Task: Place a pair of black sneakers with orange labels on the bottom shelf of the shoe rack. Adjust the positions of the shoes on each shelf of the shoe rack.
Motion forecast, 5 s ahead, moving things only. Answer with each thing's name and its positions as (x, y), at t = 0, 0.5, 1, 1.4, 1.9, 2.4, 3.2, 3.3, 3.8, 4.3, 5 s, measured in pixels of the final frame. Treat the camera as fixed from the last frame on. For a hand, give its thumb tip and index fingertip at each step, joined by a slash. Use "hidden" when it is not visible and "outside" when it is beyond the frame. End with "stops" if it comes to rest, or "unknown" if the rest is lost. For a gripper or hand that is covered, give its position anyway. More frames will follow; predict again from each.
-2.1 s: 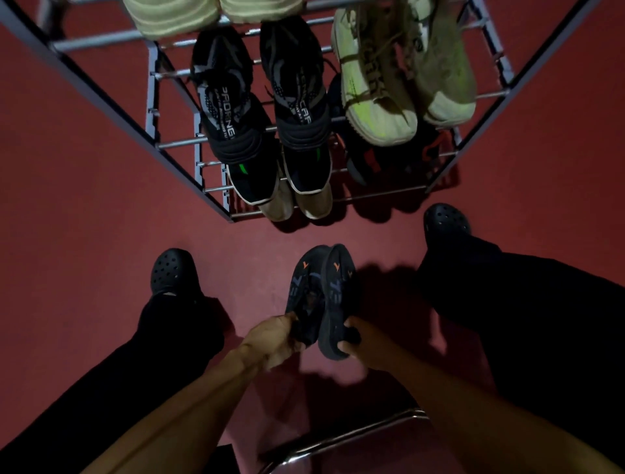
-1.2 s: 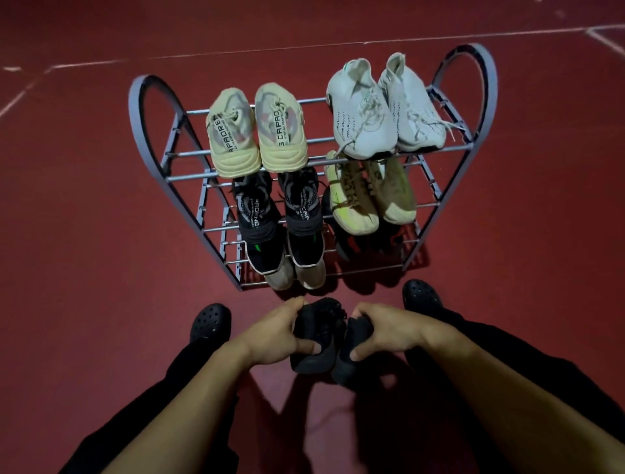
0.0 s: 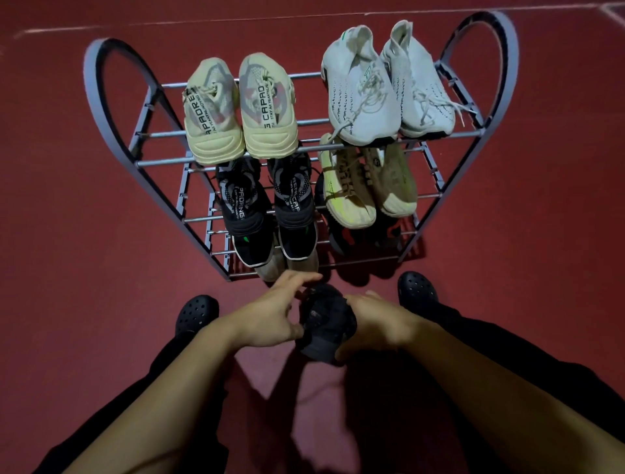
black sneaker with orange label: (322, 324) (343, 310) (335, 284) (334, 296) (333, 299) (335, 300) (342, 262) (342, 259) (343, 266) (349, 271) hidden
black sneaker with orange label: (347, 321) (377, 302) (363, 280) (360, 290) (359, 303) (361, 311) (369, 265) (367, 261) (366, 262) (375, 264) hidden
left hand: (305, 330)/(321, 275) (306, 358)/(314, 335) (345, 295)/(344, 307) (343, 315)/(342, 324) (337, 333)/(337, 334) (335, 333)/(333, 338) (345, 270)/(342, 273) (341, 264)/(340, 267) (347, 282)/(335, 270) (330, 294)/(321, 277) (263, 258)/(236, 200)
right hand: (336, 358)/(334, 316) (355, 349)/(362, 319) (356, 326)/(359, 306) (351, 328)/(349, 313) (352, 329)/(356, 346) (366, 336)/(359, 339) (378, 266)/(366, 272) (375, 259)/(364, 263) (361, 281)/(358, 282) (359, 286)/(364, 265) (385, 223)/(391, 168)

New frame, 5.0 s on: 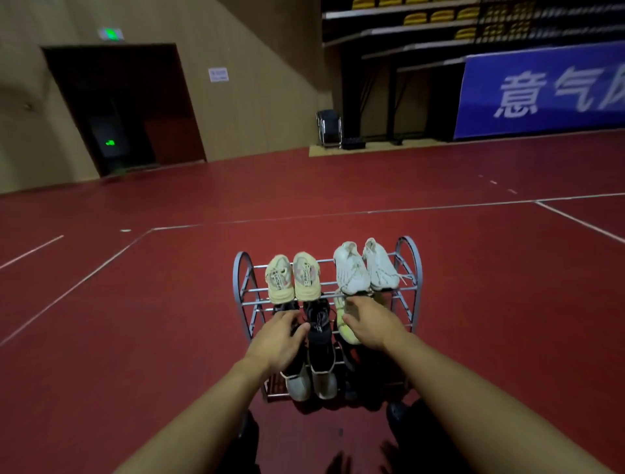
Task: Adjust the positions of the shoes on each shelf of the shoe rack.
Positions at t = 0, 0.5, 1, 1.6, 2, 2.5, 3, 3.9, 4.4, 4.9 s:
white knit sneaker: (380, 267) (380, 267) (380, 267) (382, 272) (383, 271) (392, 272) (366, 262) (336, 283) (316, 269) (320, 270)
white knit sneaker: (352, 269) (352, 269) (352, 269) (353, 275) (352, 270) (352, 264) (344, 247) (344, 247) (345, 259) (350, 263)
left hand: (308, 321)/(299, 309) (331, 306)/(323, 298) (341, 298)/(337, 297) (348, 296)/(343, 302) (350, 293)/(346, 298) (352, 293)/(345, 300) (358, 273)/(360, 279) (303, 283)/(309, 282) (308, 287)/(313, 284) (320, 289)/(326, 282)
right hand: (342, 313)/(347, 299) (356, 286)/(362, 281) (363, 289)/(366, 294) (381, 282)/(371, 301) (379, 284)/(370, 300) (394, 286)/(378, 289) (373, 284)/(358, 295) (366, 274)/(362, 270) (359, 281)/(359, 296) (345, 293)/(346, 293)

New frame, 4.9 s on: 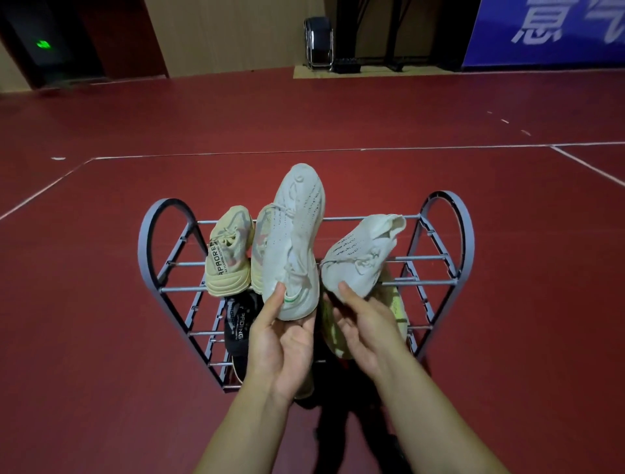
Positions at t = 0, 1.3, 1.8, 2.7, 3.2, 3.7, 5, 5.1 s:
white knit sneaker: (293, 240) (282, 245) (296, 252) (318, 248) (351, 241) (349, 245) stops
white knit sneaker: (361, 256) (363, 278) (386, 270) (402, 271) (406, 246) (399, 247) stops
left hand: (291, 285)/(303, 270) (289, 286)/(287, 272) (303, 290)/(297, 275) (321, 282)/(319, 275) (355, 264)/(335, 268) (352, 266)/(340, 266) (297, 346)/(286, 351) (310, 345)/(301, 355)
right hand: (336, 287)/(337, 282) (374, 282)/(362, 282) (368, 278)/(365, 282) (433, 288)/(425, 294) (405, 279)/(400, 279) (407, 271)/(399, 281) (329, 341)/(341, 347) (339, 329)/(347, 351)

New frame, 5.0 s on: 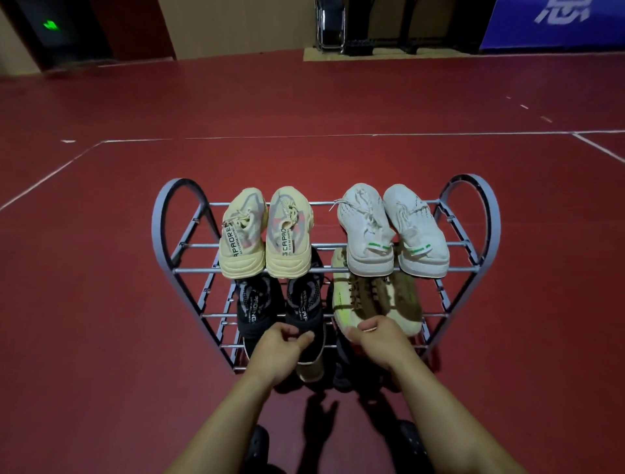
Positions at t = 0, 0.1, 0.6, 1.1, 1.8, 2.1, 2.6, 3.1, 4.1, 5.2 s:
beige sneaker with lime accents: (355, 301) (355, 301) (359, 302) (354, 314) (360, 316) (356, 315) (354, 317) (365, 317) (410, 385) (413, 404)
beige sneaker with lime accents: (400, 301) (400, 301) (400, 302) (398, 315) (397, 313) (398, 315) (399, 311) (403, 304) (413, 330) (408, 337)
left hand: (312, 330)/(301, 335) (325, 329)/(316, 340) (362, 331)/(343, 336) (357, 349)/(351, 340) (336, 311)/(338, 312) (334, 317)/(344, 321) (335, 318)/(342, 322) (345, 309)/(349, 313) (378, 353)/(377, 327) (364, 344)/(371, 356)
right hand: (345, 326)/(357, 332) (355, 314)/(363, 337) (398, 314)/(397, 326) (391, 351)/(392, 347) (369, 310)/(378, 313) (341, 327)/(385, 310) (357, 330)/(384, 320) (377, 326)/(381, 324) (433, 368)/(432, 367) (433, 379)/(432, 375)

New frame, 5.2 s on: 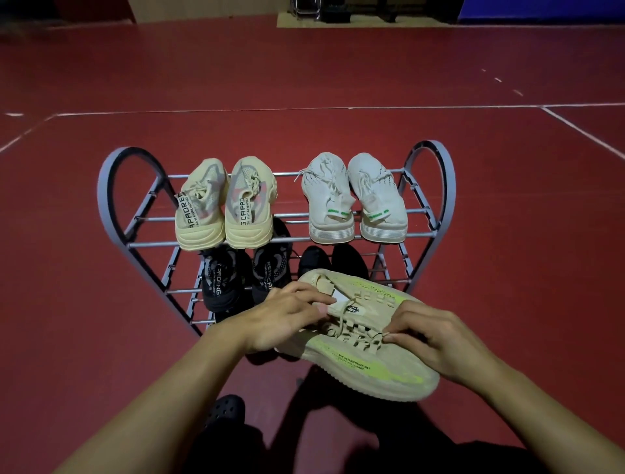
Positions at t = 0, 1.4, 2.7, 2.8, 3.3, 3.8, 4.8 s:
beige sneaker with lime accents: (357, 356) (376, 300) (370, 284) (371, 285) (374, 276) (370, 266) (365, 265)
beige sneaker with lime accents: (363, 298) (334, 275) (330, 282) (331, 282) (332, 272) (327, 265) (327, 262)
left hand: (324, 308)/(332, 320) (330, 281)/(335, 294) (330, 313)/(329, 314) (331, 312)/(330, 310) (331, 297)/(327, 298) (326, 285)/(323, 287) (285, 340)/(271, 351)
right hand: (386, 335)/(386, 332) (357, 307)/(347, 323) (362, 308)/(365, 310) (364, 308)/(366, 312) (376, 295)/(381, 302) (368, 282)/(376, 286) (317, 332)/(323, 336)

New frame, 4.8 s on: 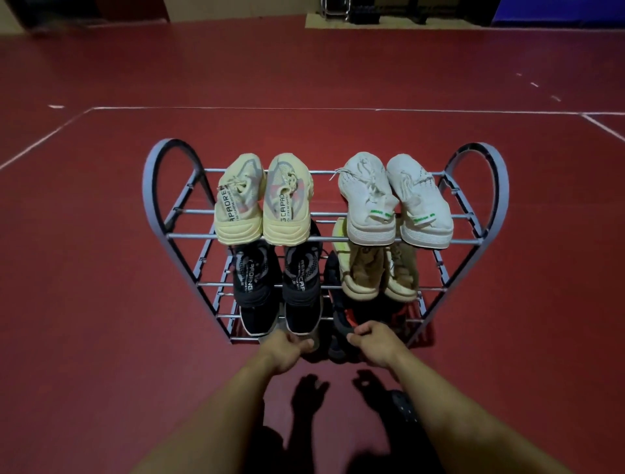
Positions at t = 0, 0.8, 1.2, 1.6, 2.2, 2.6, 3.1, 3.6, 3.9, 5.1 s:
black sneaker with green stripes and white sole: (259, 319) (255, 316) (257, 319) (248, 318) (242, 327) (276, 350) (297, 347) (293, 346) (290, 355) (301, 322)
black sneaker with green stripes and white sole: (302, 318) (301, 317) (299, 318) (290, 319) (278, 360) (302, 404) (320, 413) (317, 424) (310, 419) (263, 352)
left hand: (313, 341)/(299, 351) (291, 312)/(281, 314) (282, 316)/(281, 317) (265, 324)/(267, 324) (243, 354)/(241, 361) (269, 378)/(265, 383) (290, 386)/(288, 388) (286, 391)/(287, 390) (276, 382)/(276, 380) (268, 366)/(270, 374)
right hand: (347, 335)/(353, 340) (299, 333)/(306, 329) (301, 336)/(302, 339) (301, 329)/(305, 330) (311, 343)/(311, 335) (327, 349)/(323, 351) (327, 328)/(324, 319) (318, 358)/(322, 368) (318, 360)/(318, 364) (292, 326)/(288, 325)

